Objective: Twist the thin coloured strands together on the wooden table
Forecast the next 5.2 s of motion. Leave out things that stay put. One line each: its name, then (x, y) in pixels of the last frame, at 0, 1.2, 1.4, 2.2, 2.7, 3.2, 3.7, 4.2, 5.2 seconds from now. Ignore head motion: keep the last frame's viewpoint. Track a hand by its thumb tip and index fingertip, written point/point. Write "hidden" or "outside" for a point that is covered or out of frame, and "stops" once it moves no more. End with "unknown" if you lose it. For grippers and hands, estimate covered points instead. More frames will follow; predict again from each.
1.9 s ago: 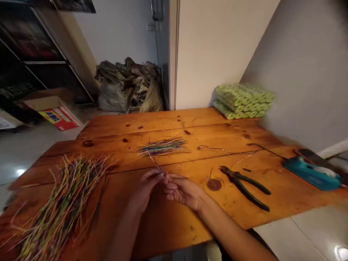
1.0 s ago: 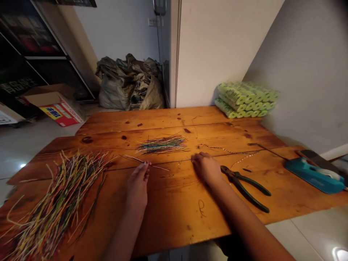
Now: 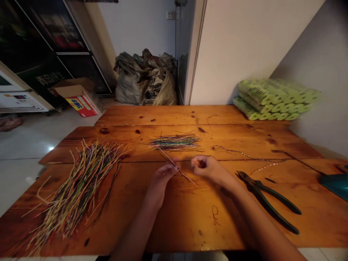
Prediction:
pink and white thin strands: (177, 169) (175, 176) (176, 178) (179, 170) (177, 173) (179, 172) (177, 167) (178, 170) (172, 169)
left hand: (178, 167)/(178, 169) (176, 175)/(173, 175) (178, 176)/(177, 175) (179, 171)/(179, 171) (178, 171)/(176, 174) (180, 170)/(177, 175) (180, 168)/(181, 175) (181, 174)/(185, 171) (179, 169)/(179, 168)
right hand: (195, 169)/(195, 169) (179, 181)/(175, 182) (181, 180)/(178, 181) (183, 169)/(183, 171) (179, 172)/(176, 177) (180, 172)/(178, 175) (181, 172)/(182, 175) (184, 173)/(186, 176) (181, 173)/(180, 176)

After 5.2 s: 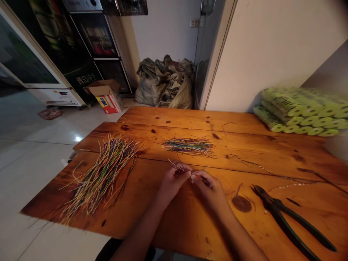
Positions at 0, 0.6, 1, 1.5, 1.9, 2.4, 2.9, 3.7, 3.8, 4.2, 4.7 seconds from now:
pink and white thin strands: (184, 170) (185, 174) (186, 174) (184, 174) (183, 176) (184, 176) (185, 178) (184, 174) (184, 175) (187, 178) (186, 179)
left hand: (191, 172)/(191, 171) (190, 175)/(193, 173) (188, 174)/(191, 173) (188, 174)/(191, 173) (187, 180)/(188, 177) (190, 178)/(191, 179) (190, 180)/(192, 181) (191, 178)/(190, 177) (191, 178)/(190, 178) (193, 180)/(192, 182) (193, 180)/(193, 184)
right hand: (193, 176)/(191, 179) (194, 175)/(195, 181) (196, 175)/(194, 180) (195, 177)/(192, 179) (195, 181)/(189, 181) (191, 178)/(192, 180) (196, 181)/(196, 182) (197, 177)/(194, 166) (197, 177)/(194, 166) (196, 181)/(196, 175) (198, 181)/(196, 179)

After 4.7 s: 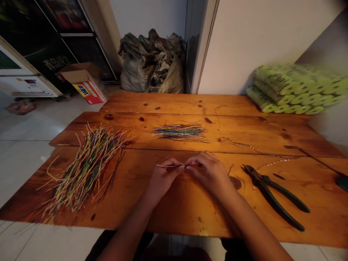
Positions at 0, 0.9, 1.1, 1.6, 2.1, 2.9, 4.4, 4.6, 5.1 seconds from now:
pink and white thin strands: (177, 166) (175, 165) (175, 155) (122, 130) hidden hidden hidden hidden hidden
left hand: (185, 166)/(185, 170) (182, 164)/(182, 166) (175, 156)/(177, 156) unknown
right hand: (190, 166)/(187, 164) (191, 164)/(186, 162) (189, 161)/(185, 160) (120, 137)/(116, 143) (153, 135)/(152, 136) (181, 120)/(183, 121) (181, 157)/(182, 160) stops

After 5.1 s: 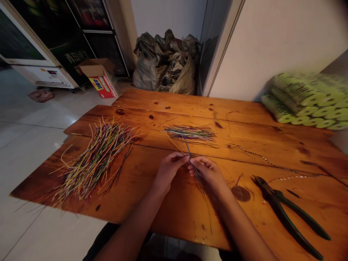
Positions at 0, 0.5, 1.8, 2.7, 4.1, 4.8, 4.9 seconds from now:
yellow and green thin strands: (189, 159) (187, 159) (185, 160) (180, 159) (176, 154) (171, 151) (166, 148)
left hand: (190, 157)/(189, 157) (187, 155)/(186, 155) (183, 152)/(182, 153) (175, 148)/(174, 151) (173, 149)/(172, 151) (168, 146)/(167, 151) (163, 144)/(162, 148)
right hand: (192, 160)/(191, 164) (190, 161)/(191, 165) (191, 163)/(191, 168) stops

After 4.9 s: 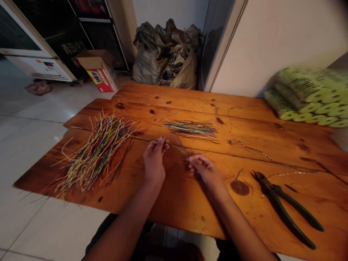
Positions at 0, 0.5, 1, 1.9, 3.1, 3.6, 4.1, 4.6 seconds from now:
yellow and green thin strands: (167, 143) (142, 135) (146, 135) (155, 136) (171, 144) (167, 143) (155, 138) (173, 146)
blue thin strand: (189, 157) (202, 136) (192, 136) hidden hidden hidden hidden hidden
left hand: (164, 138)/(164, 143) (123, 131)/(125, 134) (132, 131)/(133, 130) (147, 133)/(148, 133) (167, 137)/(166, 139) (154, 134)/(155, 134) (143, 134)/(143, 133) (170, 140)/(169, 141)
right hand: (190, 159)/(189, 161) (209, 137)/(204, 137) (201, 139)/(193, 134) (185, 173)/(182, 175) (197, 165)/(195, 176) (201, 165)/(195, 167) (221, 153)/(220, 160) (225, 147)/(221, 146)

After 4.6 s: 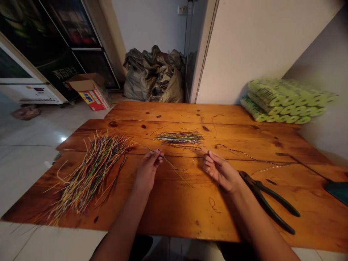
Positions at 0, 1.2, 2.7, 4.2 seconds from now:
yellow and green thin strands: (163, 157) (160, 156) (179, 160) (176, 158)
left hand: (160, 151)/(159, 153) (155, 150)/(154, 151) (183, 165)/(184, 162) (181, 160)/(181, 161)
right hand: (208, 152)/(204, 151) (181, 169)/(187, 179) (184, 169)/(183, 170) (202, 156)/(192, 157)

